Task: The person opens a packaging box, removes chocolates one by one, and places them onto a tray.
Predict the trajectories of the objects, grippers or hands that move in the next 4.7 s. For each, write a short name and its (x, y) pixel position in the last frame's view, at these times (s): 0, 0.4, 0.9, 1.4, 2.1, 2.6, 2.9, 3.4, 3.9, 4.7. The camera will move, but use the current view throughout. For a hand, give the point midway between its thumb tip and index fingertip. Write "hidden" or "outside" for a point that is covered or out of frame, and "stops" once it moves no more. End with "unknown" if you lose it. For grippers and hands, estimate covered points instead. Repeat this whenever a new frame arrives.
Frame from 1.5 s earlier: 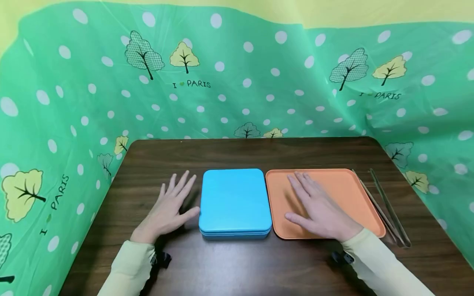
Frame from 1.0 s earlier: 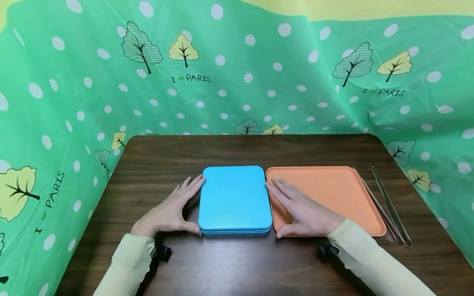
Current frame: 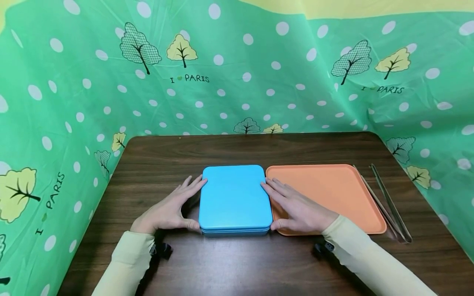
blue square tin lid: (235, 197) (235, 196) (235, 196) (236, 195) (233, 189) (230, 188) (233, 191) (237, 183) (240, 166) (239, 150)

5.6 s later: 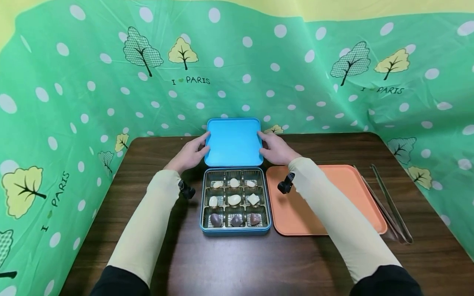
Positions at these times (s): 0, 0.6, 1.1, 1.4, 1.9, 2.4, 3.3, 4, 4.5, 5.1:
left hand: (216, 138) (217, 145) (217, 149) (217, 151) (217, 152) (209, 149) (212, 194) (212, 198) stops
right hand: (267, 139) (263, 146) (262, 150) (261, 151) (261, 152) (269, 146) (319, 174) (400, 203) (407, 218) (412, 218)

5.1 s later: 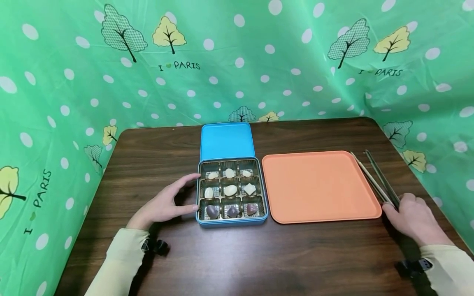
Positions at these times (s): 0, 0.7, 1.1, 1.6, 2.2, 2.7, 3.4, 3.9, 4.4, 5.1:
metal tongs: (382, 188) (389, 185) (389, 182) (365, 164) (320, 162) (281, 170) (245, 168) (239, 166) (234, 165) (228, 159)
right hand: (408, 204) (416, 196) (415, 191) (391, 181) (342, 170) (301, 172) (268, 166) (258, 162) (254, 165) (242, 161)

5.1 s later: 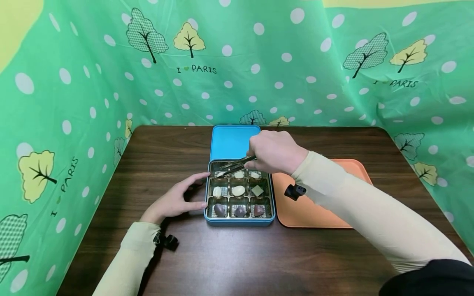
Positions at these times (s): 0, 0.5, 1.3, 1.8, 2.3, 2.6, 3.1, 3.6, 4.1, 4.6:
metal tongs: (244, 162) (245, 164) (242, 167) (242, 167) (245, 167) (248, 167) (252, 167) (257, 168) (266, 168) (290, 165)
small white chocolate: (220, 174) (220, 174) (220, 174) (220, 174) (220, 177) (220, 177) (221, 174) (223, 173) (228, 170) (250, 165)
right hand: (254, 164) (254, 166) (256, 171) (255, 170) (258, 175) (261, 176) (264, 169) (270, 170) (280, 169) (308, 168)

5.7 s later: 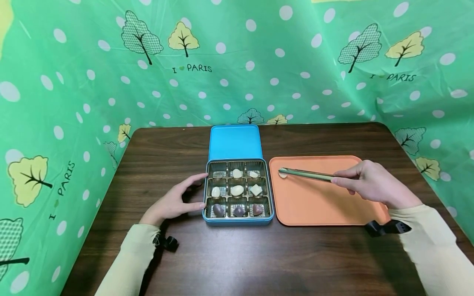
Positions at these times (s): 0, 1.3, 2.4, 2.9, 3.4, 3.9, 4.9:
metal tongs: (323, 177) (321, 173) (276, 171) (271, 170) (267, 170) (261, 170) (254, 170)
right hand: (341, 181) (341, 178) (293, 176) (286, 172) (282, 170) (274, 171) (272, 179)

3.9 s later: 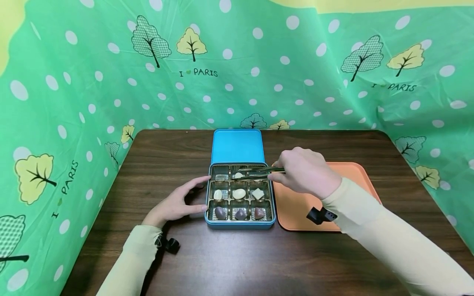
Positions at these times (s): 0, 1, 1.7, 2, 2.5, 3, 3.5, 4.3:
metal tongs: (264, 173) (258, 173) (260, 173) (265, 174) (269, 174) (272, 174) (280, 171) (310, 172)
round white chocolate: (238, 176) (238, 176) (237, 175) (238, 174) (238, 175) (240, 175) (244, 172) (270, 170)
right hand: (277, 175) (276, 182) (275, 181) (276, 177) (281, 179) (285, 179) (293, 176) (326, 178)

